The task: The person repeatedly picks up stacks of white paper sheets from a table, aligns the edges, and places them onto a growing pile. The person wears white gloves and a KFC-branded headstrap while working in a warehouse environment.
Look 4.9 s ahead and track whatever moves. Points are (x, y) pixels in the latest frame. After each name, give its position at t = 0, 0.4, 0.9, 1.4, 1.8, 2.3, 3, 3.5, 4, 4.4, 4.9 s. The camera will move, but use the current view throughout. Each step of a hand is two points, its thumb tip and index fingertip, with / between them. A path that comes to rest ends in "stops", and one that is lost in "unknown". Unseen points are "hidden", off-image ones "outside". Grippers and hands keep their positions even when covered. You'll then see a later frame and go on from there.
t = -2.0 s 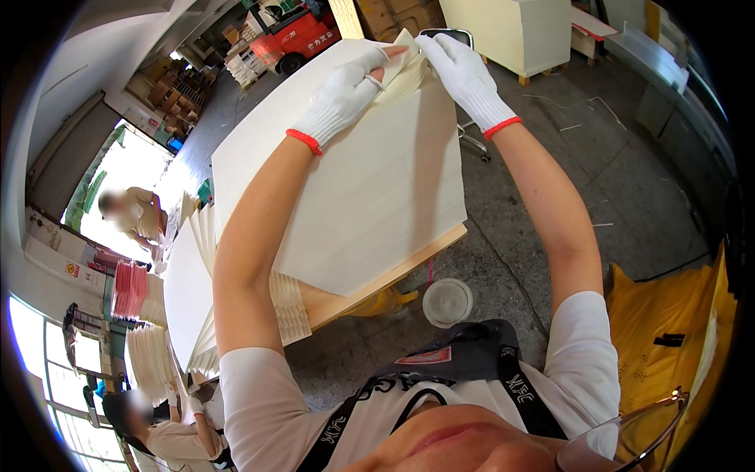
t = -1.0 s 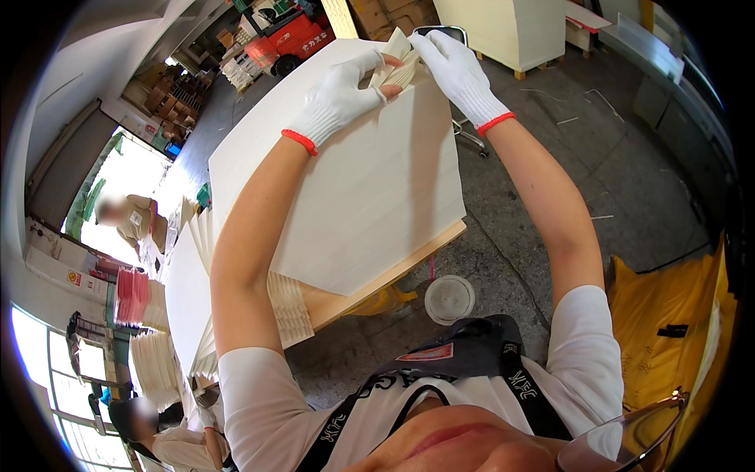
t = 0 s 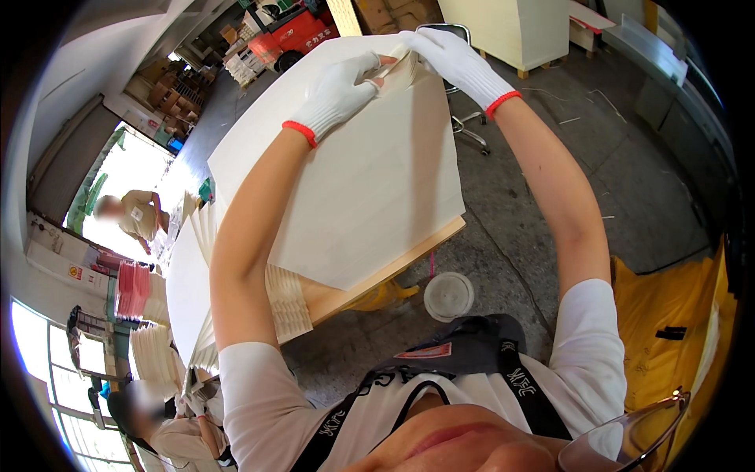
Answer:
left hand: (380, 79)/(388, 60) (393, 82)/(389, 63) (390, 80)/(392, 66) (386, 71)/(389, 62) (395, 81)/(395, 65) (392, 80)/(395, 66) (382, 90)/(390, 64) (383, 77)/(392, 58) (395, 85)/(391, 67) (394, 84)/(392, 69) (389, 77)/(394, 64)
right hand: (409, 41)/(413, 49) (422, 34)/(425, 54) (418, 37)/(427, 53) (418, 37)/(426, 53) (417, 38)/(425, 51) (418, 37)/(427, 53) (423, 63)/(445, 71) (409, 48)/(420, 48) (420, 38)/(423, 52) stops

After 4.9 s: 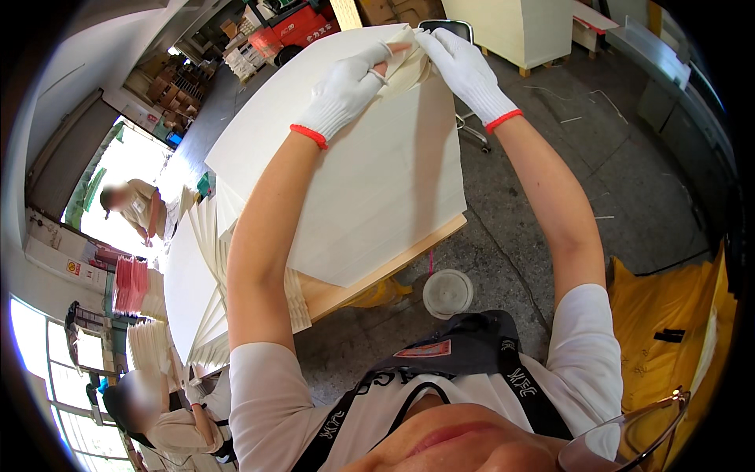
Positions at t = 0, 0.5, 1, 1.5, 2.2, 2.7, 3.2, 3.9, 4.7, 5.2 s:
batch of white paper sheets: (290, 96) (292, 94) (293, 94) (286, 100) (291, 122) (332, 144) (163, 301) (186, 306) (185, 284) (185, 284)
left hand: (394, 72)/(399, 59) (401, 77)/(402, 61) (401, 79)/(402, 62) (387, 71)/(397, 46) (328, 207)/(323, 179) (260, 202)/(280, 194) (160, 330)/(157, 311) (190, 319)/(192, 313) (211, 365)/(206, 356) (305, 235)/(304, 203)
right hand: (423, 36)/(428, 49) (426, 36)/(433, 52) (424, 36)/(436, 54) (410, 20)/(404, 28) (367, 68)/(361, 71) (499, 56)/(484, 51) (156, 195)/(164, 196) (205, 255)/(207, 253) (264, 292)/(273, 302) (415, 86)/(410, 108)

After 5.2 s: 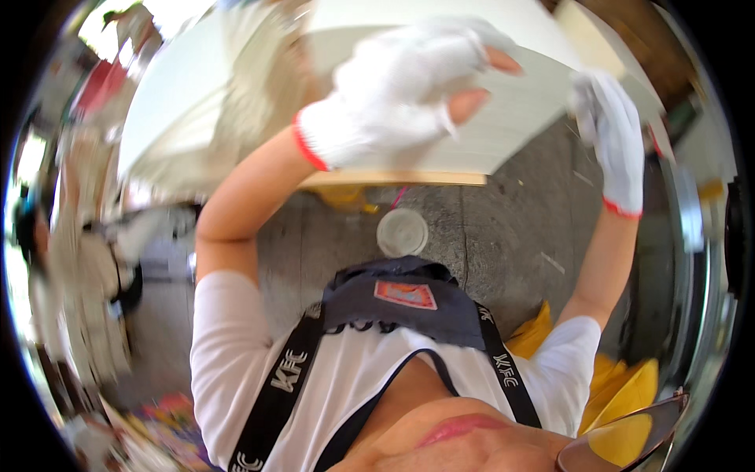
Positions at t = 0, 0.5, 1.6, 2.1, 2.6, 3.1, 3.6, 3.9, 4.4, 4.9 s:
batch of white paper sheets: (442, 14) (442, 14) outside stops
left hand: (483, 89)/(501, 66) (524, 22)/(532, 24) (557, 46)/(563, 32) (555, 51)/(559, 37) (551, 32)/(560, 31) (558, 45)/(563, 38) (557, 56)/(555, 42) (557, 55)/(560, 43) (551, 39)/(565, 33) (556, 62)/(560, 47)
right hand: (597, 79)/(574, 82) (580, 59)/(585, 82) (605, 50)/(585, 57) (604, 51)/(586, 57) (601, 48)/(584, 58) (601, 48)/(584, 59) (600, 49)/(585, 60) (601, 50)/(586, 61) (594, 53)/(583, 61) (592, 51)/(577, 59)

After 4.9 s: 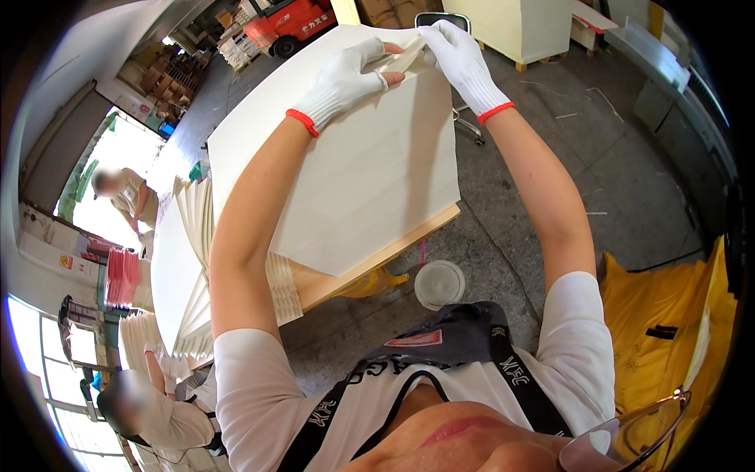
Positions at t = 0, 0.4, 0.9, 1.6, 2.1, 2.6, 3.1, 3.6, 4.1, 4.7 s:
left hand: (400, 77)/(398, 57) (382, 60)/(389, 40) (381, 56)/(393, 51) (385, 60)/(394, 51) (399, 71)/(398, 56) (394, 71)/(391, 57) (396, 74)/(405, 49) (391, 60)/(393, 42) (399, 79)/(393, 58) (382, 62)/(394, 54)
right hand: (423, 29)/(426, 46) (421, 32)/(435, 48) (412, 25)/(422, 36) (425, 26)/(433, 49) (426, 27)/(434, 47) (425, 28)/(433, 48) (425, 27)/(436, 50) (426, 37)/(434, 50) (426, 36)/(430, 53) (421, 46)/(433, 42)

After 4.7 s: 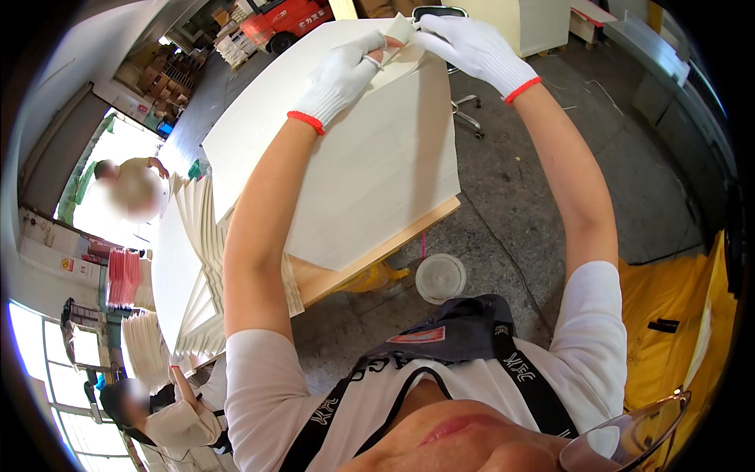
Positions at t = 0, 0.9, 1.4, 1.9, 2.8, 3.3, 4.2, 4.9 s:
left hand: (378, 56)/(389, 47) (388, 61)/(389, 50) (387, 57)/(393, 45) (397, 70)/(397, 49) (385, 61)/(392, 43) (395, 64)/(393, 47) (386, 58)/(395, 52) (390, 58)/(397, 49)
right hand: (417, 39)/(428, 35) (417, 25)/(424, 44) (418, 24)/(427, 46) (420, 24)/(427, 46) (411, 32)/(421, 41) (425, 26)/(430, 47) (419, 27)/(433, 50) (418, 27)/(432, 50)

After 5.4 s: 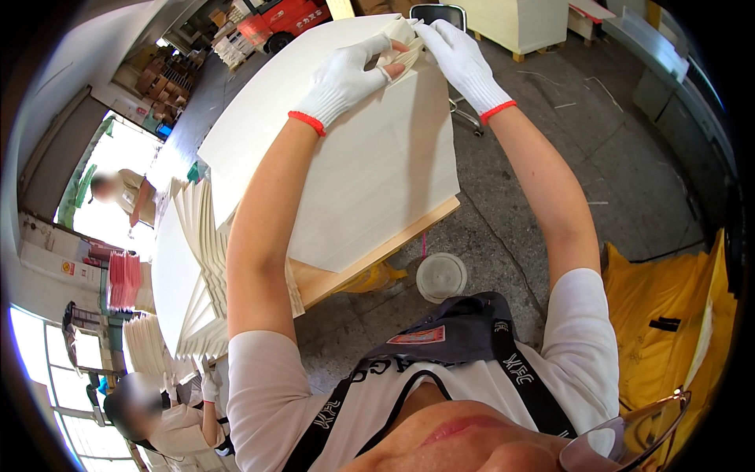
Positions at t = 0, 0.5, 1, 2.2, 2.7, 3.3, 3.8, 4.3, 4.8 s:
batch of white paper sheets: (281, 85) (281, 83) (271, 107) (159, 302) (183, 273) (172, 272) stops
batch of white paper sheets: hidden hidden hidden (257, 149) (257, 149) (257, 149) (257, 149) (284, 99) (289, 93)
left hand: (400, 68)/(398, 55) (384, 71)/(402, 44) (321, 184)/(319, 170) (131, 330)/(128, 315) (187, 314)/(174, 306) (163, 350)/(146, 344) (342, 79)/(347, 53) (368, 70)/(378, 61) (373, 74)/(389, 66)
right hand: (419, 24)/(433, 48) (442, 4)/(431, 12) (325, 71)/(319, 80) (149, 265)/(155, 258) (192, 235)/(196, 243) (237, 300)/(252, 303) (447, 42)/(450, 44) (403, 39)/(421, 40) (416, 50)/(442, 48)

